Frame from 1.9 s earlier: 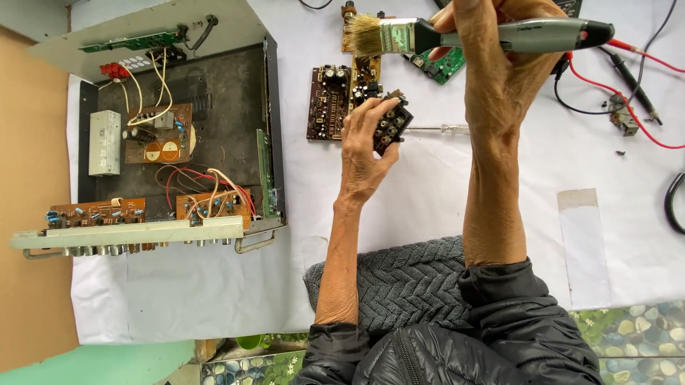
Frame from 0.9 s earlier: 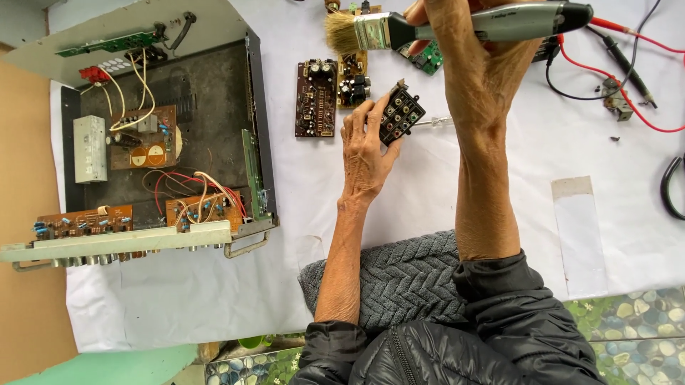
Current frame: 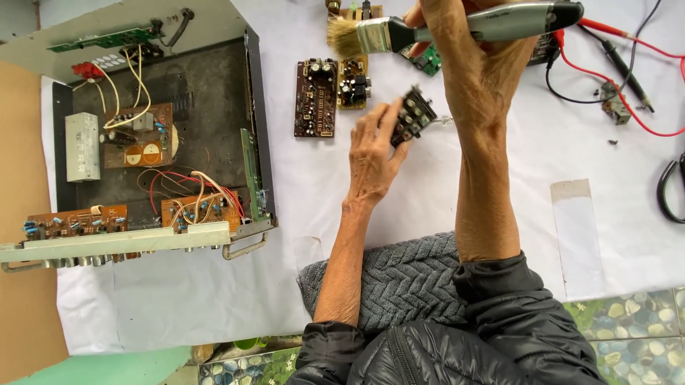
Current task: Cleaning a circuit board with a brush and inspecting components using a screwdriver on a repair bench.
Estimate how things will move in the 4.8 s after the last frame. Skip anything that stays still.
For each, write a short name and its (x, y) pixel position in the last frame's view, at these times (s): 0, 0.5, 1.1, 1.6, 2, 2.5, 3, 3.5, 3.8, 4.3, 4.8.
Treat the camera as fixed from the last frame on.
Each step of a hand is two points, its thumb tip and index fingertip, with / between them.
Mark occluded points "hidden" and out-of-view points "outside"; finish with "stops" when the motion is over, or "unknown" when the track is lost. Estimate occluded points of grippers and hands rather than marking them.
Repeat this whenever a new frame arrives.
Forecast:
paintbrush with black and grey handle: (455, 28) (415, 49) (397, 59) (394, 91) (450, 139) (472, 163) stops
small circuit board with black RCA jack block: (412, 115) (371, 108) (346, 101) (352, 99) (351, 97) (358, 94) (350, 95) (351, 94) (354, 95) (362, 99) (361, 100)
clear-handled tester screwdriver: (439, 121) (439, 121) (439, 121) (439, 121) (439, 121) (439, 121) (455, 79) (416, 22) (408, 12) (409, 19) (405, 20)
left hand: (408, 141)/(393, 100) (388, 125)/(348, 90) (327, 132)/(343, 91) (335, 123)/(351, 97) (336, 122)/(345, 95) (345, 118)/(348, 90) (336, 139)/(347, 117) (341, 120)/(344, 93) (347, 123)/(345, 94) (356, 126)/(345, 98) (359, 129)/(345, 96)
right hand: outside (394, 5)/(412, 56) (376, 17)/(401, 57) (353, 42)/(378, 62) (440, 143)/(452, 130) (450, 126)/(460, 115) (468, 91)/(475, 83) (428, 21)/outside outside outside outside

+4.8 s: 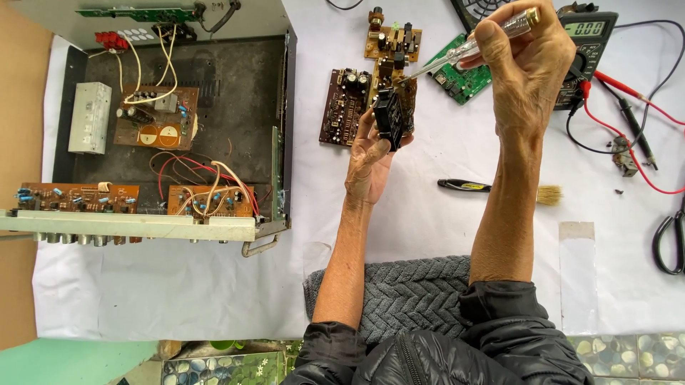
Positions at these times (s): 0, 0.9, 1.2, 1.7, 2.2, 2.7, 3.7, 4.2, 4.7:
small circuit board with black RCA jack block: (393, 114) (391, 114) (391, 115) (392, 124) (388, 128) (385, 129) (379, 119) (378, 117) (375, 122)
clear-handled tester screwdriver: (468, 49) (440, 57) (441, 62) (457, 70) (458, 78) (456, 78) (410, 86) (402, 88) (415, 85)
left hand: (387, 143)/(377, 108) (384, 141)/(374, 109) (380, 138)/(374, 108) (364, 141)/(386, 117) (352, 129)/(377, 117) stops
right hand: (482, 19)/(490, 24) (463, 24)/(472, 29) (467, 26)/(475, 30) (485, 29)/(487, 34) (486, 35)/(484, 40) (484, 30)/(486, 34) (440, 48)/(450, 42) (437, 54)/(446, 46) (455, 48)/(456, 40)

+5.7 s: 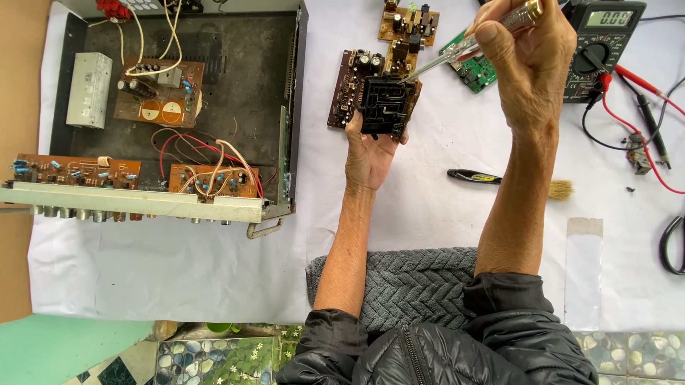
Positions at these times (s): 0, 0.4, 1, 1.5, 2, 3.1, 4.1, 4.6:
small circuit board with black RCA jack block: (387, 106) (387, 105) (385, 103) (383, 102) (381, 103) (383, 100) (400, 100) (401, 99)
clear-handled tester screwdriver: (471, 45) (464, 47) (453, 51) (447, 50) (443, 52) (444, 53) (470, 41) (465, 42)
left hand: (357, 112)/(378, 91) (356, 112)/(376, 92) (351, 116)/(376, 90) (353, 111)/(376, 91) (353, 109)/(375, 89) (356, 108)/(380, 90) (385, 121)/(392, 88) (385, 120)/(393, 87)
right hand: (484, 22)/(487, 18) (476, 28)/(480, 21) (455, 40)/(467, 33) (451, 39)/(460, 31) (444, 43)/(455, 34) (440, 39)/(453, 35) (479, 20)/(491, 14) (473, 21)/(485, 10)

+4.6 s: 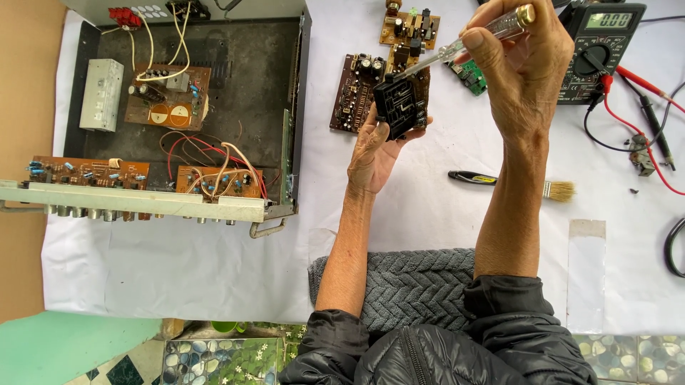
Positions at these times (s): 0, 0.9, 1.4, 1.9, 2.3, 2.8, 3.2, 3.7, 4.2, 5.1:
small circuit board with black RCA jack block: (401, 103) (395, 96) (387, 117) (385, 112) (390, 111) stops
clear-handled tester screwdriver: (461, 47) (414, 72) (412, 85) (417, 73) (424, 67) (456, 35) (457, 45) (426, 59) (424, 62) (411, 65)
left hand: (386, 123)/(394, 91) (409, 121)/(372, 84) (355, 118)/(396, 92) (354, 112)/(381, 73) (356, 106)/(386, 73) (369, 108)/(391, 77) (373, 114)/(397, 83) (366, 113)/(394, 90) (368, 112)/(399, 90) (367, 109)/(392, 83)
right hand: (469, 26)/(480, 16) (392, 95)/(411, 83) (396, 101)/(388, 96) (400, 87)/(403, 67) (410, 74)/(411, 63) (448, 29)/(447, 10) (480, 16)/outside (436, 42)/(435, 18) (428, 43)/(427, 22) (411, 53)/(424, 19)

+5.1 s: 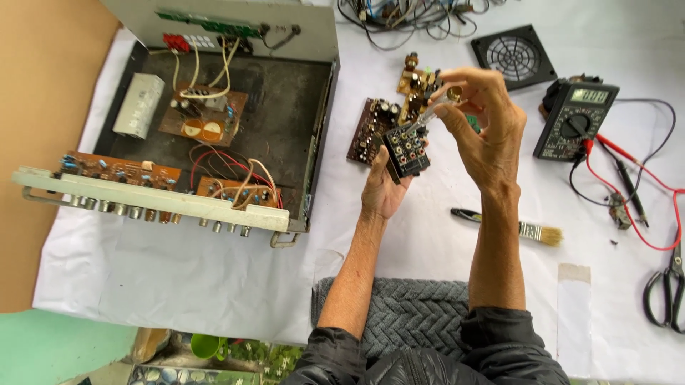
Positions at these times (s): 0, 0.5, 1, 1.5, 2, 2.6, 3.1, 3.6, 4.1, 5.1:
clear-handled tester screwdriver: (433, 111) (432, 113) (434, 116) (433, 115) (435, 114) (487, 87) (452, 106) (461, 102) (457, 106) (450, 110)
right hand: (435, 102)/(448, 77) (447, 101)/(441, 78) (437, 103)/(456, 92) (430, 104)/(452, 93) (435, 101)/(455, 90) (529, 71)/(536, 61) (477, 83)/(490, 74) (478, 82)/(492, 71) (473, 83)/(486, 74) (466, 86)/(480, 75)

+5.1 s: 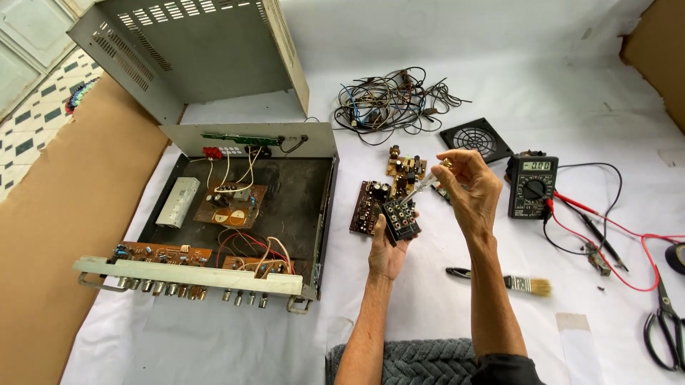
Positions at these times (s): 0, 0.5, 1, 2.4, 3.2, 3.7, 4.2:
clear-handled tester screwdriver: (425, 184) (426, 182) (427, 180) (433, 172) (428, 180) (415, 187) (424, 190)
right hand: (433, 166)/(442, 158) (433, 166)/(442, 158) (438, 163)/(447, 156) (449, 160)/(454, 149) (436, 163)/(440, 154) (417, 180)/(417, 168) (425, 175)/(442, 167)

